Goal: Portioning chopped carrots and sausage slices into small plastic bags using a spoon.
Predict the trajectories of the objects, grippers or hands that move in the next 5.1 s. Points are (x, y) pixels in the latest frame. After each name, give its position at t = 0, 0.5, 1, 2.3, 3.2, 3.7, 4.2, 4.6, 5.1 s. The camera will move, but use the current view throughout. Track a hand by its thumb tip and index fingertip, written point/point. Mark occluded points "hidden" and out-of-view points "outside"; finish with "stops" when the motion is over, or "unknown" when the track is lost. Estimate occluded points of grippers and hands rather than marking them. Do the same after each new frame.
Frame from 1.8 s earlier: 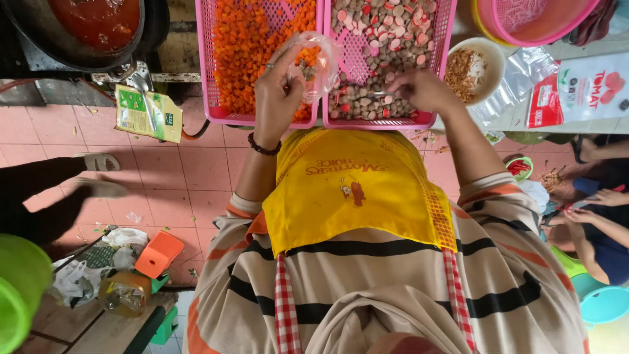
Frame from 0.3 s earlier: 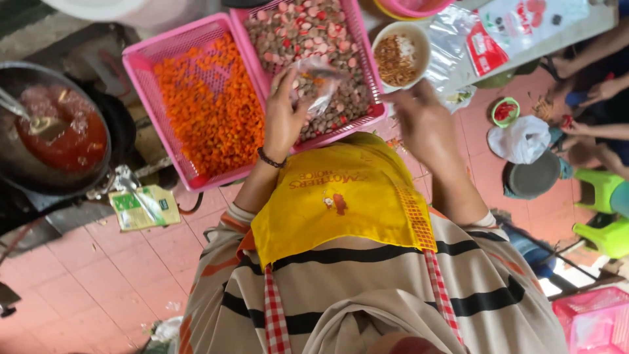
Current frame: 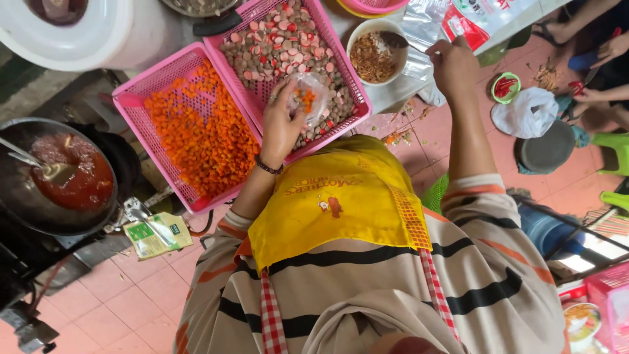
metal spoon: (403, 45) (392, 45) (398, 48) (318, 98) (327, 96) (304, 118) stops
small clear plastic bag: (308, 98) (315, 81) (314, 86) (310, 84) (296, 113) outside hidden hidden hidden
left hand: (300, 111)/(295, 80) (302, 94)/(298, 65) (300, 96)/(296, 69) (305, 91)/(291, 58) (278, 120)/(286, 90) (271, 112)/(267, 85) (271, 115)/(270, 94) (281, 109)/(282, 86) (284, 115)/(284, 93)
right hand: (433, 56)/(430, 51) (417, 53)/(414, 49) (425, 61)/(422, 55) (348, 122)/(345, 117) (338, 106)/(337, 90) outside unknown

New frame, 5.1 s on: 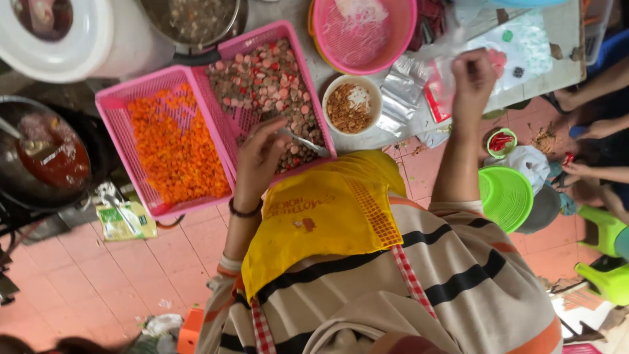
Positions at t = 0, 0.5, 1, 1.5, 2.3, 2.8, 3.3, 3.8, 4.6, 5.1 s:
metal spoon: (301, 140) (301, 140) (301, 140) (266, 128) (205, 107) (205, 118) (214, 129) (198, 142) (219, 132) (209, 119)
small clear plastic bag: (444, 71) (265, 104) (247, 154) (245, 139) (155, 185) (157, 208) (169, 176) (192, 137) (170, 170) (187, 157)
left hand: (281, 142)/(284, 122) (272, 141)/(268, 141) (216, 149)/(218, 154) (237, 147)/(225, 136) (161, 202)/(148, 192) (161, 221)/(149, 210) (161, 188)/(160, 184) (195, 146)/(183, 135) (171, 185)/(152, 175) (187, 173)/(170, 162)
right hand: (450, 63)/(454, 66) (287, 124)/(284, 119) (276, 133)/(265, 135) (256, 130)/(246, 113) (252, 95)/(247, 89) (228, 102)/(225, 106) (242, 112)/(241, 116) (229, 122)/(222, 125) (240, 117)/(239, 120) (241, 101)/(240, 106)

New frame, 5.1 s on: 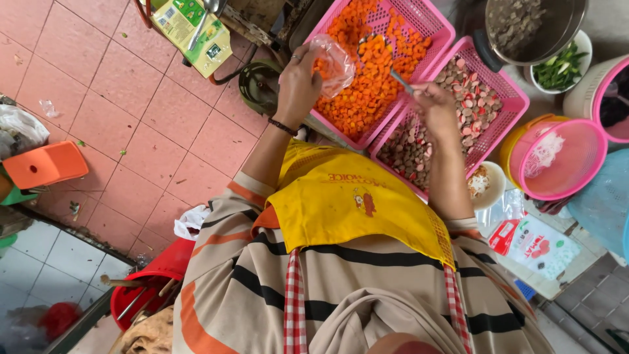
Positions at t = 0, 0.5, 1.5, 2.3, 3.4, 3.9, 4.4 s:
metal spoon: (395, 75) (387, 60) (446, 119) (416, 162) (421, 113) (493, 113) (513, 13)
small clear plastic bag: (330, 65) (328, 66) (352, 78) (393, 108) (386, 100) (398, 104) (417, 102)
left hand: (310, 72)/(316, 50) (309, 76)/(317, 47) (333, 80)/(347, 53) (378, 111)/(399, 87) (369, 106)/(390, 80) (381, 102)/(407, 76) (409, 99)/(430, 82)
right hand: (415, 92)/(409, 92) (404, 89)/(399, 84) (462, 141)/(459, 137) (426, 174)/(425, 169) (435, 155)/(436, 147) (497, 154)/(497, 148) (526, 26)/(522, 25)

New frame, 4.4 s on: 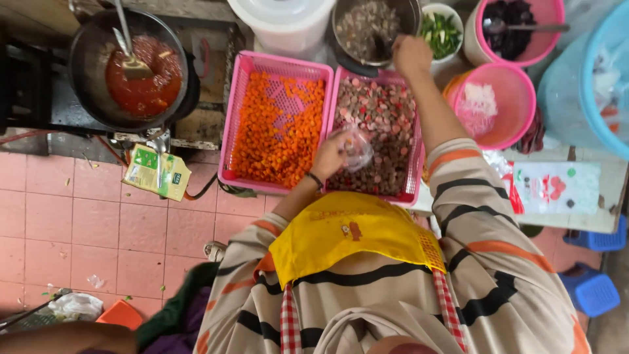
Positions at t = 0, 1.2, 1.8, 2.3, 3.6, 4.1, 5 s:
metal spoon: (384, 45) (372, 54) (386, 60) (403, 159) (381, 184) (350, 150) (350, 150)
small clear plastic bag: (353, 148) (353, 151) (355, 147) (365, 157) (392, 177) (415, 187) outside
left hand: (346, 150)/(353, 129) (343, 155)/(346, 139) (340, 152)/(346, 133) (340, 166)/(348, 142) (355, 182)/(365, 157) (354, 183)/(367, 163) (376, 175)/(386, 153)
right hand: (401, 47)/(398, 47) (391, 62)/(388, 59) (411, 78)/(408, 74) (428, 186)/(425, 179) (418, 203)/(415, 197) (383, 187)/(389, 169) outside

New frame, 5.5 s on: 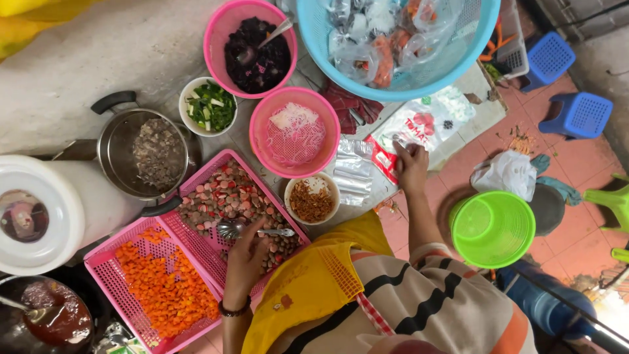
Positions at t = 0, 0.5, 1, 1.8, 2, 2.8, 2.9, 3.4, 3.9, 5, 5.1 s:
metal spoon: (250, 231) (250, 231) (250, 231) (250, 231) (250, 231) (250, 231) (251, 205) (240, 197) (172, 235) (157, 290) (158, 288)
small clear plastic bag: hidden hidden (292, 175) (223, 242) (226, 266) (197, 272) (186, 286) (135, 339) (137, 352) (158, 282) (157, 283)
left hand: (267, 243)/(264, 219) (275, 248)/(271, 225) (271, 228)/(268, 211) (207, 264)/(209, 273) (202, 276)/(206, 273) (180, 287)/(178, 286) (164, 302)/(158, 301) (144, 353)/outside outside (180, 281)/(148, 285) (181, 282)/(148, 286)
right hand: (400, 159)/(400, 147) (394, 160)/(394, 150) (309, 180)/(307, 177) (244, 230)/(238, 234) (231, 242)/(225, 254) (266, 218)/(262, 204) (282, 203)/(278, 192) (269, 185)/(267, 179) (189, 219)/(183, 221) (186, 271)/(174, 270) (187, 271)/(179, 268)

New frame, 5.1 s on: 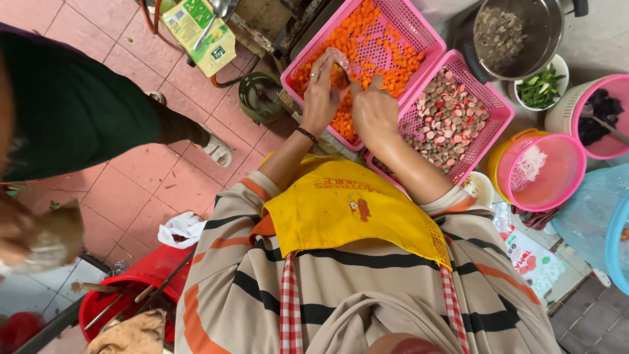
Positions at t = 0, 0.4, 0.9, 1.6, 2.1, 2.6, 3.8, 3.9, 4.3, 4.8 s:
metal spoon: (345, 78) (334, 73) (351, 103) (360, 100) (442, 87) (481, 154) (458, 173) (458, 176) (479, 180) (530, 184)
small clear plastic bag: (331, 65) (320, 79) (310, 83) (321, 77) (328, 89) (372, 109) (368, 121) stops
left hand: (331, 91)/(330, 57) (312, 90)/(311, 55) (301, 86)/(299, 81) (314, 91)/(318, 65) (314, 101)/(321, 70) (350, 109)/(371, 87) (350, 123)/(374, 103) (350, 123)/(373, 104) (352, 126)/(374, 103) (352, 129)/(378, 107)
right hand: (362, 102)/(359, 90) (381, 101)/(367, 85) (369, 105)/(363, 98) (389, 105)/(381, 98) (431, 127)/(426, 113) (432, 180)/(431, 175) (407, 175)/(406, 171) (399, 182)/(397, 178) (414, 188)/(412, 182) (430, 187)/(428, 181)

